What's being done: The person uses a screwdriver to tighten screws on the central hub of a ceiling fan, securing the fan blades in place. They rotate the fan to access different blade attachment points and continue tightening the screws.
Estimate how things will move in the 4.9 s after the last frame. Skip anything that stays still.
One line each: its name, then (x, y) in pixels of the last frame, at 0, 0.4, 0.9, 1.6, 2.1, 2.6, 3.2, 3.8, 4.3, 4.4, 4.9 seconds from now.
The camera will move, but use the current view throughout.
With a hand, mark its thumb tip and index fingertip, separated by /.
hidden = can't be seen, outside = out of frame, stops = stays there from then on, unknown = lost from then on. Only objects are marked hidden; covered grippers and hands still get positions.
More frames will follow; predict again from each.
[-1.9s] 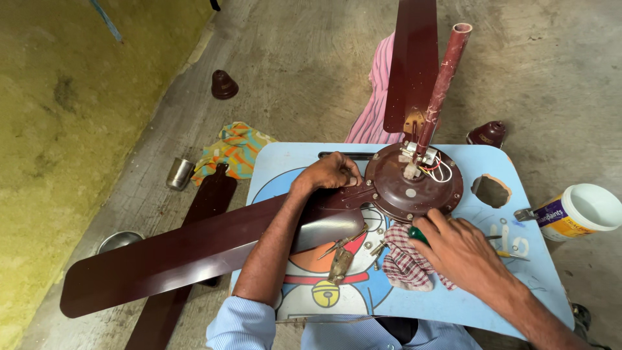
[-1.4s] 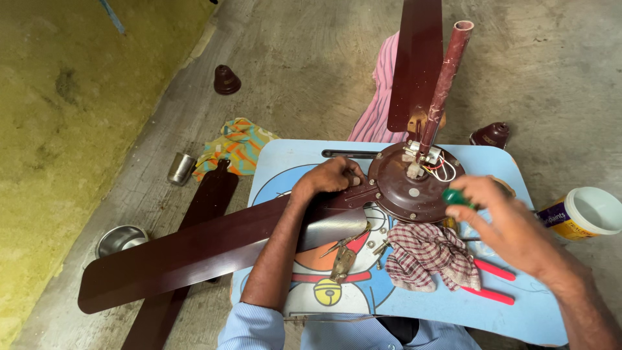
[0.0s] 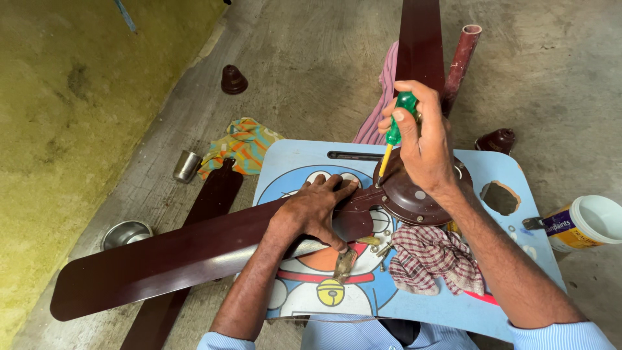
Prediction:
green and yellow screwdriver: (395, 134) (395, 128) (385, 130) (381, 134) (380, 134) (386, 133) (379, 138) (379, 141) (385, 139) (386, 141) (389, 146)
right hand: (396, 111)/(398, 86) (400, 95)/(399, 72) (372, 113)/(386, 84) (371, 111)/(388, 101) (370, 113)/(385, 102) (371, 119)/(398, 96) (354, 124)/(380, 110) (365, 87)/(386, 118) (381, 67)/(395, 106) (374, 85)/(398, 115) (389, 73)/(389, 106)

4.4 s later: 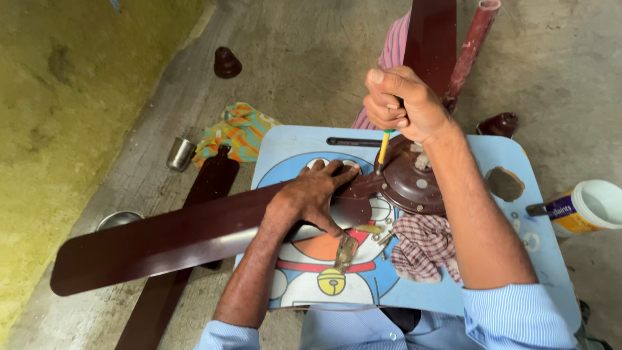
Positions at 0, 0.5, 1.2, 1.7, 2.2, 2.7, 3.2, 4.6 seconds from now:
green and yellow screwdriver: (388, 127) (390, 133) (402, 133) (400, 131) (395, 134) (394, 136) (395, 141) (401, 144)
maroon fan blade: (209, 229) (208, 229) (206, 222) (209, 223) (214, 220) (214, 219) (215, 230) (212, 245)
left hand: (333, 240)/(355, 168) (332, 238)/(352, 167) (327, 235)/(351, 165) (379, 194)/(383, 171) (387, 186)/(386, 181) (385, 184)/(387, 180) (376, 203)/(384, 183) (383, 201)/(386, 181)
right hand: (376, 68)/(401, 100) (390, 56)/(391, 91) (396, 65)/(404, 100) (402, 70)/(401, 92) (386, 80)/(388, 102) (378, 91)/(383, 109) (376, 93)/(403, 117) (389, 103)/(385, 115)

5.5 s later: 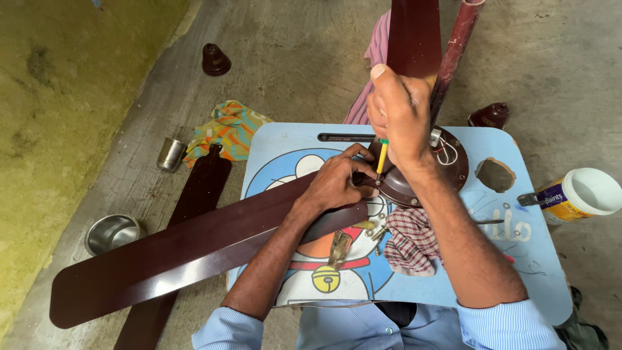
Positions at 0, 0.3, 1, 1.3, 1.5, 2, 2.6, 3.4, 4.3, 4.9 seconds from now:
green and yellow screwdriver: (385, 140) (384, 155) (533, 128) (470, 145) (466, 145) (463, 134) (457, 138) (457, 145) (460, 150) (469, 176)
maroon fan blade: (206, 245) (204, 246) (203, 241) (203, 238) (207, 233) (209, 196) (248, 117) (339, 58) (390, 45) (414, 48)
left hand: (373, 198)/(377, 180) (372, 197)/(376, 179) (368, 194)/(378, 176) (364, 194)/(379, 178) (362, 193)/(378, 178) (359, 188)/(375, 173) (356, 166)/(367, 144) (377, 130)/(345, 97) (384, 113)/(377, 83) (394, 114)/(388, 94)
right hand: (381, 70)/(395, 112) (396, 70)/(393, 115) (502, 58)/(509, 92) (434, 112)/(433, 91) (422, 118)/(415, 108) (425, 124)/(422, 114) (422, 136)/(431, 120) (426, 137)/(432, 124) (429, 138)/(439, 125) (435, 140)/(445, 122)

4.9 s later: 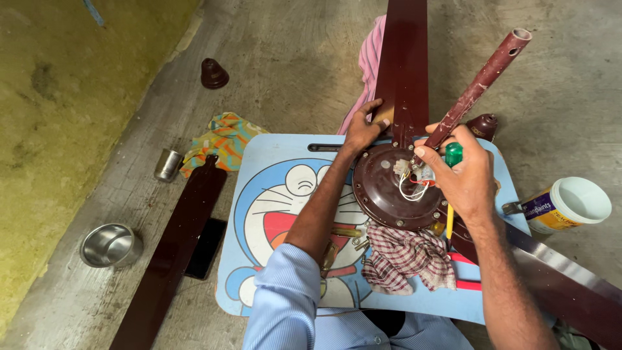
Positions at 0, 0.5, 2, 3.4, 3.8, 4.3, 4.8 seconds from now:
green and yellow screwdriver: (452, 185) (470, 183) (405, 232) (459, 201) (430, 235) (432, 236) (482, 260)
maroon fan blade: (404, 58) (409, 72) stops
maroon fan blade with white specks: (170, 259) (170, 259) (169, 253) (186, 228) (182, 237) (209, 259) (214, 262)
left hand: (386, 122)/(380, 102) (375, 159)/(373, 147) (201, 241)/(165, 226) (239, 187)/(230, 195) (237, 199)/(231, 206) (328, 191)/(309, 188) (369, 188)/(350, 183)
right hand: (419, 149)/(429, 131) (461, 141)/(467, 121) (374, 234)/(379, 224) (422, 196)/(430, 189) (364, 219)/(367, 194) (370, 225)/(365, 200) (399, 226)/(408, 204)

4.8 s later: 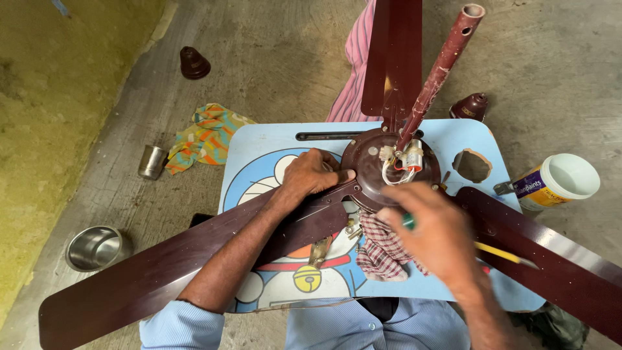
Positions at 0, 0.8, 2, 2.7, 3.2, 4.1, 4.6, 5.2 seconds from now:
green and yellow screwdriver: (465, 241) (420, 41) (395, 110) (425, 205) (399, 189) stops
maroon ceiling fan with downrod: (391, 170) (373, 140) (340, 146) (341, 145) (341, 144) (340, 145) (330, 142) (332, 142)
maroon fan blade: (395, 54) (359, 32) (255, 61) (250, 55) (250, 57) (246, 59) (267, 51) (293, 49)
maroon fan blade with white specks: (194, 264) (194, 255) (144, 269) (159, 274) (160, 272) (135, 284) (138, 291) (121, 285)
left hand: (353, 178)/(333, 174) (324, 147)/(319, 156) (314, 166)/(291, 174) (317, 164)/(296, 154) (317, 165)/(294, 157) (315, 165)/(295, 156) (308, 165)/(291, 150) (304, 162)/(292, 140)
right hand: (382, 214)/(390, 191) (383, 39)/(383, 33) (349, 78)/(344, 64) (357, 203)/(369, 195) (426, 164)/(428, 152) (335, 167)/(334, 161) (322, 163)/(316, 156) (314, 168)/(309, 161)

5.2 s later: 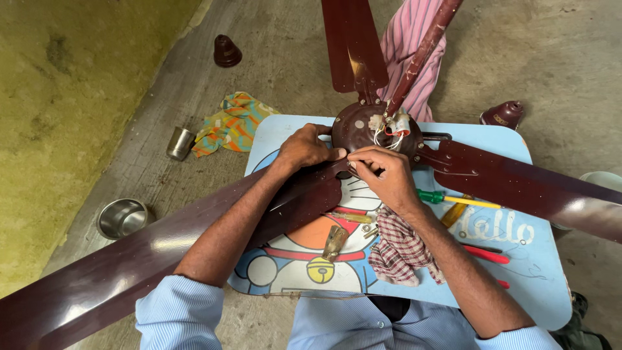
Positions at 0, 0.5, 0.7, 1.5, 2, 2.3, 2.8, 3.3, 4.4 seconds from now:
right hand: (356, 163)/(351, 156) (357, 166)/(350, 159) (352, 169)/(350, 159) (348, 166)/(349, 159) (342, 166)/(350, 161) (345, 168)/(348, 159) (341, 165)/(350, 160) (337, 167)/(351, 161) (340, 170)/(350, 161)

